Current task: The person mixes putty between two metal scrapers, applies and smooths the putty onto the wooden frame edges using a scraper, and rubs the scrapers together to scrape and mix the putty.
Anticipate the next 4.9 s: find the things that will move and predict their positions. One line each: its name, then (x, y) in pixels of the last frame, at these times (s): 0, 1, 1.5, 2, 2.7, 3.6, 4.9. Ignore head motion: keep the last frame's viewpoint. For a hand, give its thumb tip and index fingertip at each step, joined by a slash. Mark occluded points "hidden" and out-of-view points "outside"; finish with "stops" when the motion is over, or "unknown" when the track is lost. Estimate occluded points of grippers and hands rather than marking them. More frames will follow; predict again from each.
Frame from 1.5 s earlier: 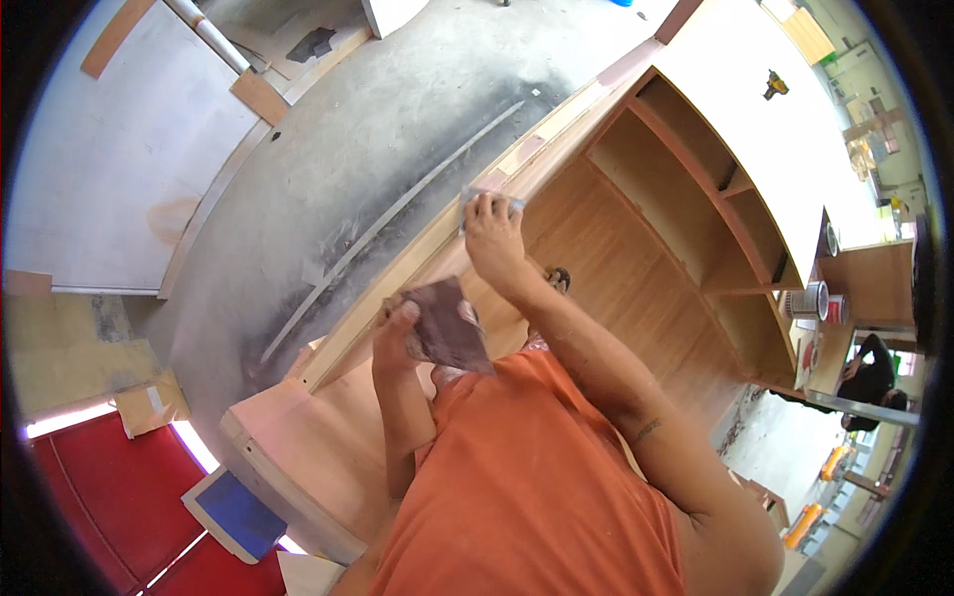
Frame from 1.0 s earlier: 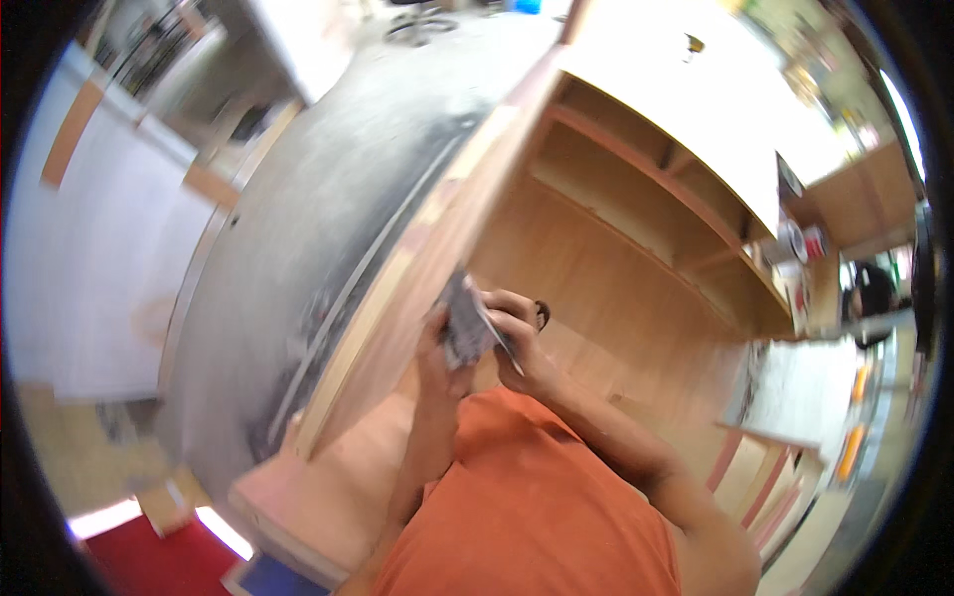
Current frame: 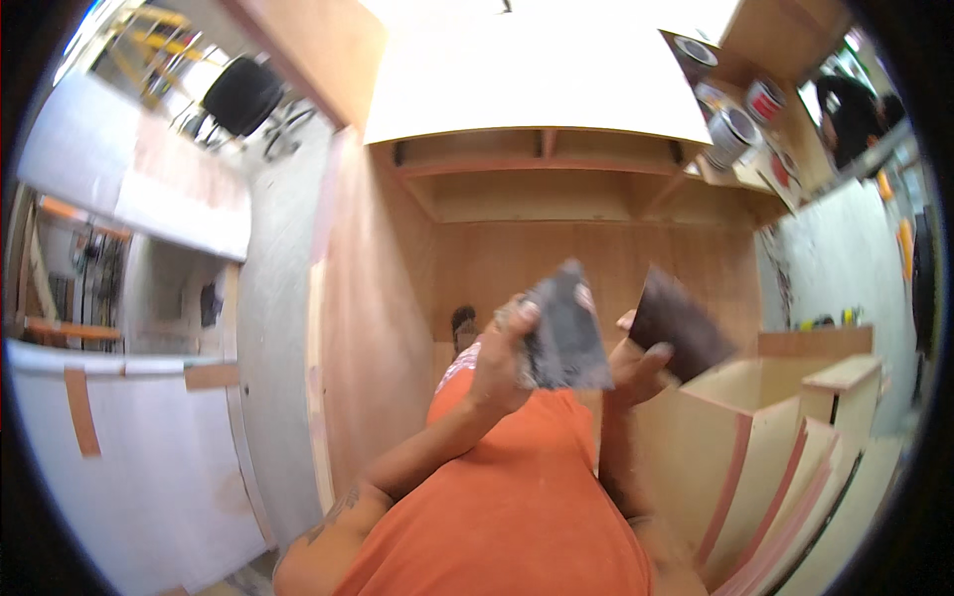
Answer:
small gray metal scraper: (563, 334) (645, 136) (638, 100) (746, 107) (744, 132) (764, 124) (735, 47)
wide dark scraper with wooden grip: (678, 328) (668, 157) (724, 123) (747, 154) (812, 119) (814, 139) (737, 67)
left hand: (539, 310)/(562, 303) (644, 139)/(649, 142) (628, 94)/(630, 90) (742, 102)/(750, 110) (731, 114)/(739, 117) (752, 104)/(757, 106) (719, 30)/(725, 37)
right hand: (636, 318)/(625, 310) (686, 161)/(678, 150) (728, 129)/(718, 121) (743, 168)/(743, 152) (813, 136)/(812, 123) (806, 149)/(818, 132) (740, 73)/(738, 78)

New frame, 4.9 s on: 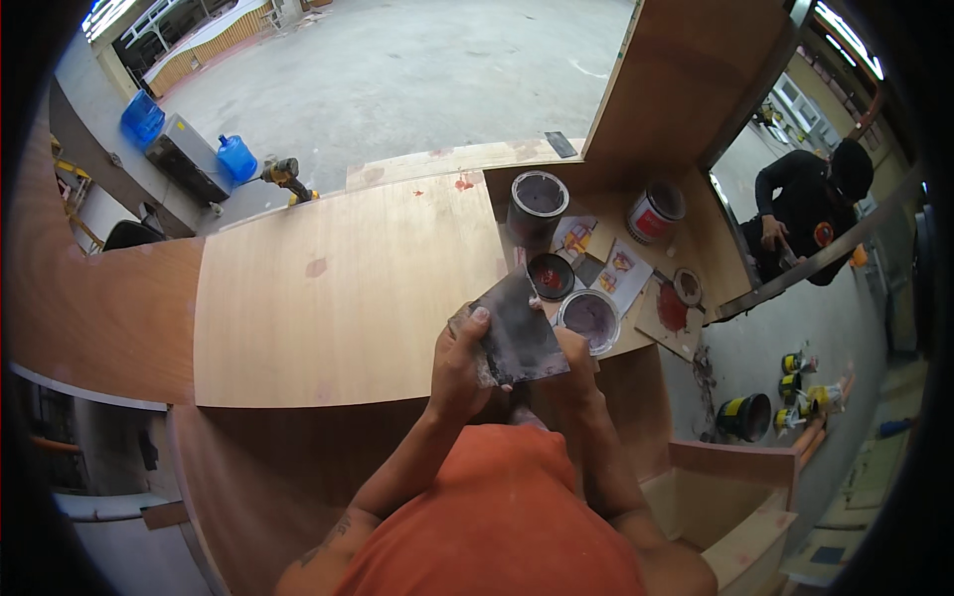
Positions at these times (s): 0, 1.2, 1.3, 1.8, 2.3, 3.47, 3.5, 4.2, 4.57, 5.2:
small gray metal scraper: (514, 334) (561, 288) (555, 286) (541, 286) (547, 287) (546, 299) (547, 298) (535, 290) (525, 292) (551, 301)
wide dark scraper with wooden grip: (546, 316) (592, 263) (607, 266) (610, 264) (610, 278) (599, 266) (601, 266) (599, 279) (585, 277) (565, 283)
left hand: (478, 311)/(504, 300) (533, 275)/(546, 261) (529, 276)/(543, 258) (513, 277)/(531, 259) (515, 276)/(533, 261) (519, 280)/(539, 264) (519, 280)/(540, 264) (510, 273)/(530, 260) (501, 280)/(521, 262) (520, 281)/(536, 266)
right hand: (545, 337)/(546, 335) (588, 286)/(584, 268) (601, 281)/(597, 266) (602, 284)/(598, 272) (591, 297)/(595, 272) (596, 283)/(595, 266) (599, 283)/(599, 266) (573, 299)/(571, 265) (574, 293)/(581, 256) (562, 272)/(548, 276)

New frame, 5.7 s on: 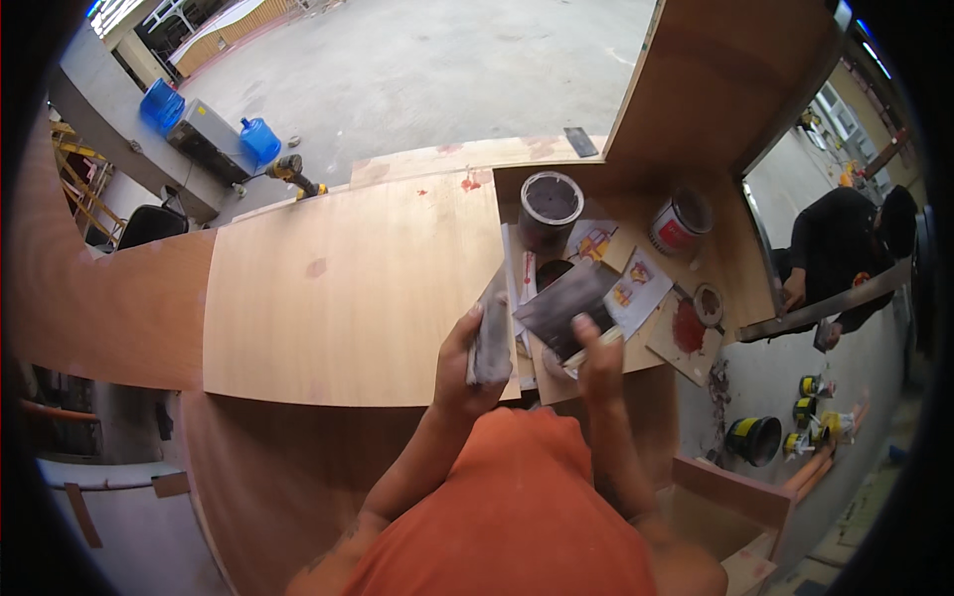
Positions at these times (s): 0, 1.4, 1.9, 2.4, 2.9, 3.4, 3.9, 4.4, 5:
small gray metal scraper: (490, 331) (384, 287) (369, 265) (392, 259) (398, 256) (400, 282) (385, 266) (397, 271) (374, 240)
wide dark scraper with wooden grip: (569, 308) (424, 323) (422, 295) (441, 286) (449, 272) (506, 221) (426, 263) (449, 275) (497, 258)
left hand: (472, 312)/(500, 306) (355, 283)/(364, 277) (348, 283)/(370, 254) (371, 281)/(381, 248) (376, 272)/(394, 243) (377, 274)/(409, 264) (357, 252)/(391, 241) (365, 252)/(395, 244) (348, 237)/(365, 226)
right hand: (575, 324)/(570, 307) (431, 335)/(435, 318) (434, 298)/(434, 290) (455, 287)/(452, 282) (461, 274)/(463, 267) (505, 231)/(508, 219) (423, 269)/(410, 230) (454, 257)/(441, 268) (499, 265)/(498, 247)

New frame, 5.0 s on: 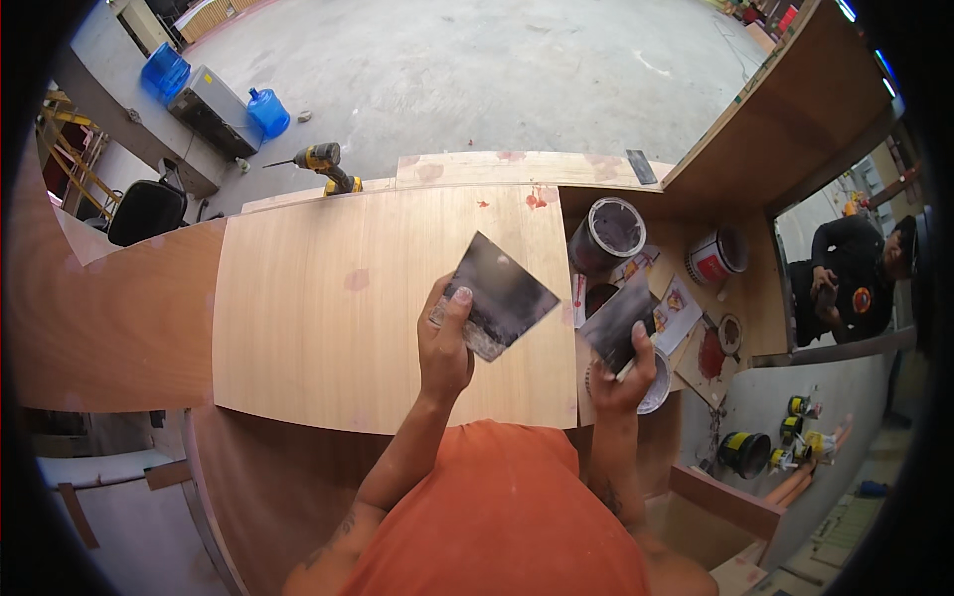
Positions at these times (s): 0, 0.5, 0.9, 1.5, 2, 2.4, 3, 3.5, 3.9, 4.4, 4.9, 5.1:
small gray metal scraper: (493, 297) (491, 319) (449, 346) (469, 284) (474, 319) (505, 340) (484, 342) (473, 326) (466, 293) (489, 312) (497, 307) (496, 366)
wide dark scraper with wooden grip: (619, 323) (584, 219) (525, 151) (513, 296) (530, 287) (544, 291) (567, 302) (513, 350) (550, 326) (541, 314) (555, 331) (639, 279)
left hand: (464, 292)/(477, 274) (483, 323)/(491, 297) (428, 336)/(441, 334) (443, 277)/(458, 274) (450, 301)/(471, 297) (473, 315)/(493, 309) (480, 324)/(494, 334) (463, 324)/(483, 338) (462, 323)/(453, 288) (458, 299)/(486, 295) (489, 317)/(496, 315) (488, 362)/(489, 358)
right hand: (622, 333)/(618, 311) (606, 215)/(603, 197) (528, 143)/(535, 148) (509, 300)/(501, 275) (534, 307)/(534, 285) (565, 295)/(549, 297) (584, 299)/(568, 301) (531, 359)/(522, 367) (570, 326)/(558, 320) (555, 344)/(551, 325) (586, 325)/(579, 315) (652, 293)/(646, 290)

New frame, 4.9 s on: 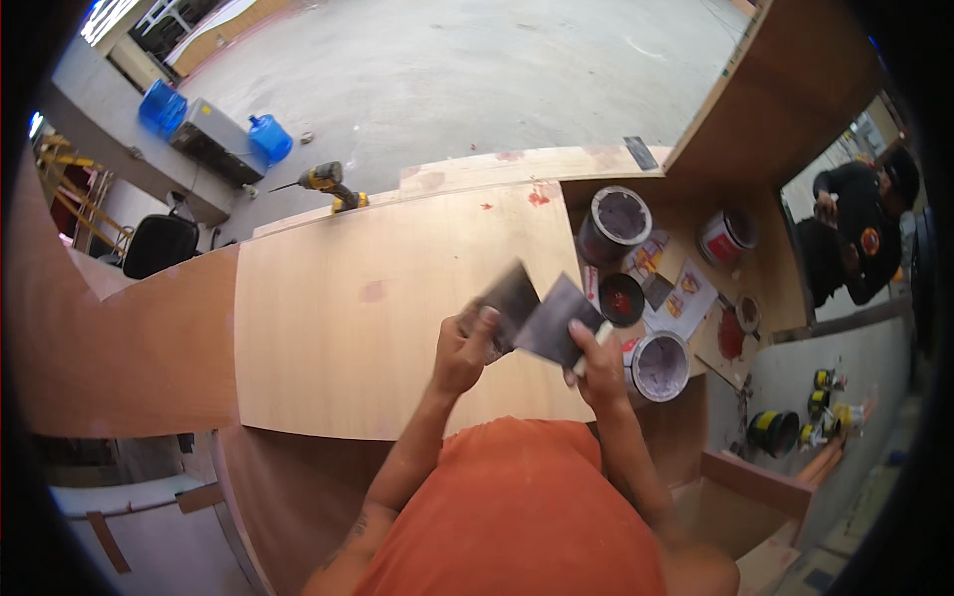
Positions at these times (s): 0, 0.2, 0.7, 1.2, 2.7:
small gray metal scraper: (504, 305) (509, 363) (459, 354) (437, 356) (538, 354)
wide dark scraper with wooden grip: (563, 323) (642, 263) (535, 243) (453, 257) (613, 323)
left hand: (496, 315)/(505, 313) (501, 359)/(502, 357) (438, 346)/(455, 343) (415, 354)/(428, 345) (512, 343)/(533, 336)
right hand: (593, 315)/(586, 306) (656, 276)/(651, 275) (552, 241)/(549, 258) (459, 251)/(464, 256) (614, 341)/(610, 334)

